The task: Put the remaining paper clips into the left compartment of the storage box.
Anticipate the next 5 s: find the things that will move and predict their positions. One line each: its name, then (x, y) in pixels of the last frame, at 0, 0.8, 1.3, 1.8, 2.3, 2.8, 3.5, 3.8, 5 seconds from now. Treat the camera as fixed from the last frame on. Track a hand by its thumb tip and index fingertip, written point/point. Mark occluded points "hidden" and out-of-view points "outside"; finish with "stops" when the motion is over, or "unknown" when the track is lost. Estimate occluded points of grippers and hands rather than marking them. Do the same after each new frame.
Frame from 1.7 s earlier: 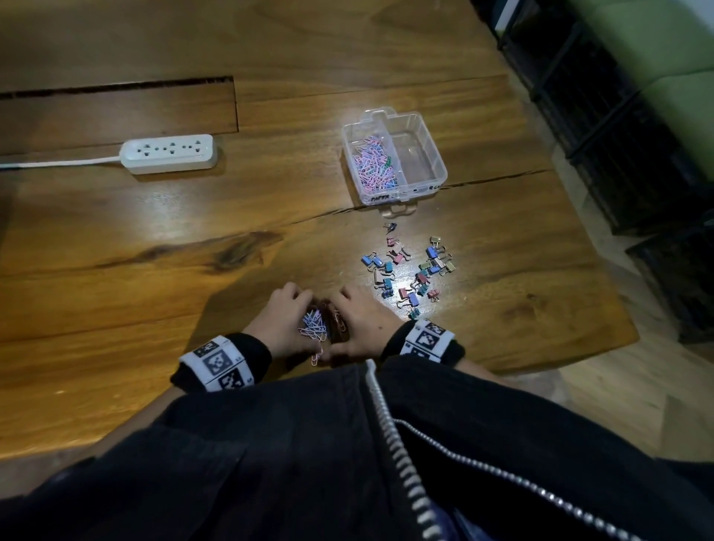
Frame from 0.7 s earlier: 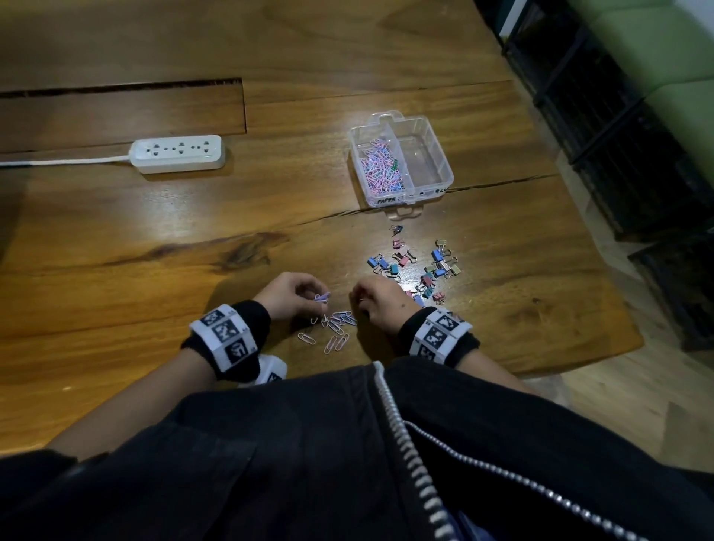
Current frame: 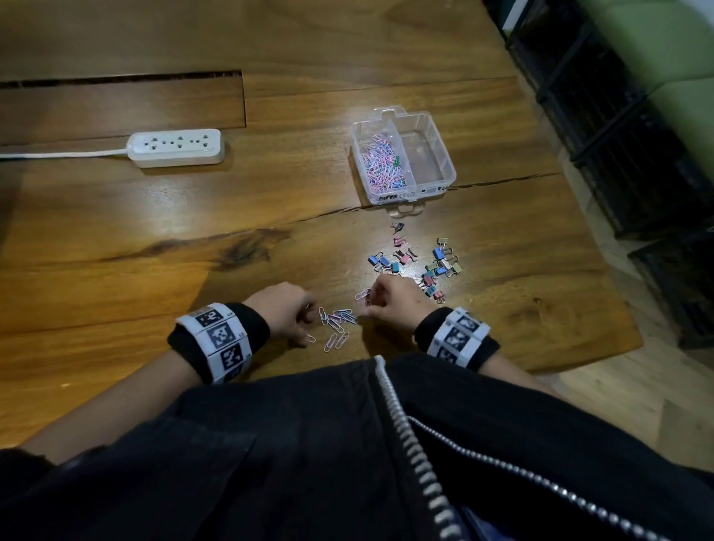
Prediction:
bunch of pastel paper clips: (317, 300) (314, 303) (323, 306) (332, 308) (338, 309) (333, 319) (327, 332) (323, 291) hidden
bunch of pastel paper clips: (367, 300) (397, 289) (360, 300) (386, 296) (348, 313) (345, 324) (341, 340) hidden hidden
left hand: (311, 342)/(308, 323) (328, 320)/(326, 308) (331, 295)/(325, 304) (348, 330)/(346, 308) (344, 303)/(332, 308) (333, 319)/(326, 331) (334, 338)/(326, 340) (334, 286)/(332, 284) (371, 233)/(373, 209)
right hand: (360, 310)/(371, 301) (385, 269)/(376, 273) (359, 299)/(361, 295) (380, 279)/(373, 282) (348, 316)/(351, 308) (357, 300)/(356, 312) (346, 335)/(347, 332) (391, 297)/(399, 302) (434, 183)/(418, 156)

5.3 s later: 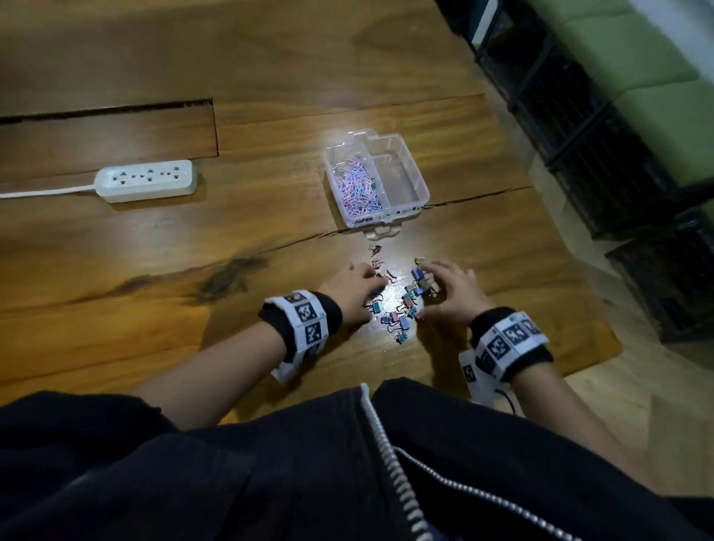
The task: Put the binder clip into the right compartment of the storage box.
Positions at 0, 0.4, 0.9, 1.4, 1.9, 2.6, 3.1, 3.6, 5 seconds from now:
bunch of colorful binder clips: (398, 303) (402, 317) (398, 316) (394, 315) (394, 315) (394, 315) (394, 315) (394, 315) (397, 328)
left hand: (372, 313)/(389, 275) (380, 299)/(385, 288) (374, 306)/(387, 292) (406, 197)/(405, 181) (372, 235)/(382, 218) (355, 301)/(357, 292) (392, 293)/(397, 289) (387, 246)/(394, 243) (379, 316)/(392, 305)
right hand: (420, 311)/(419, 265) (422, 313)/(417, 301) (421, 313)/(417, 300) (418, 314)/(419, 305) (425, 209)/(425, 201) (370, 268)/(365, 252) (419, 268)/(424, 264) (419, 163)/(409, 168) (412, 206)/(409, 200)

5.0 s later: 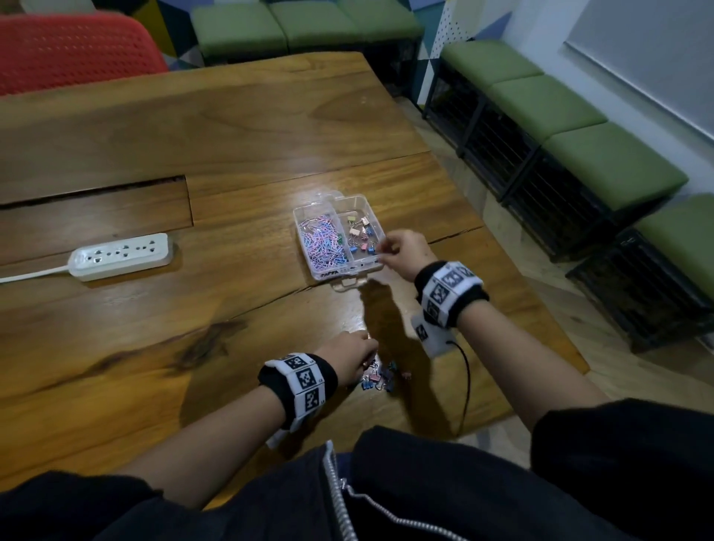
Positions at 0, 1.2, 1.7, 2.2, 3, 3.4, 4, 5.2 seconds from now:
bunch of colorful binder clips: (379, 375) (364, 374) (364, 238) stops
teal binder clip: hidden (348, 383) (356, 385) (358, 387) (347, 368) (342, 359) (356, 360) hidden
blue and teal binder clips: hidden hidden (380, 372) (380, 372) (394, 364) (419, 381) (414, 406) hidden
blue binder clip: hidden hidden (385, 418) (385, 418) (385, 418) (385, 418) (385, 418) (386, 250)
left hand: (361, 364)/(373, 351) (361, 352)/(372, 331) (359, 382)/(366, 368) (355, 372)/(363, 364) (360, 379)/(368, 371) (340, 345)/(348, 346) (377, 376)/(366, 369) (365, 223)/(369, 224)
right hand: (379, 257)/(376, 251) (392, 368)/(384, 360) (385, 312)/(381, 305) (385, 271)/(376, 258) (395, 367)/(401, 363) (406, 364)/(401, 362) (400, 395)/(398, 405) (388, 262)/(382, 255)

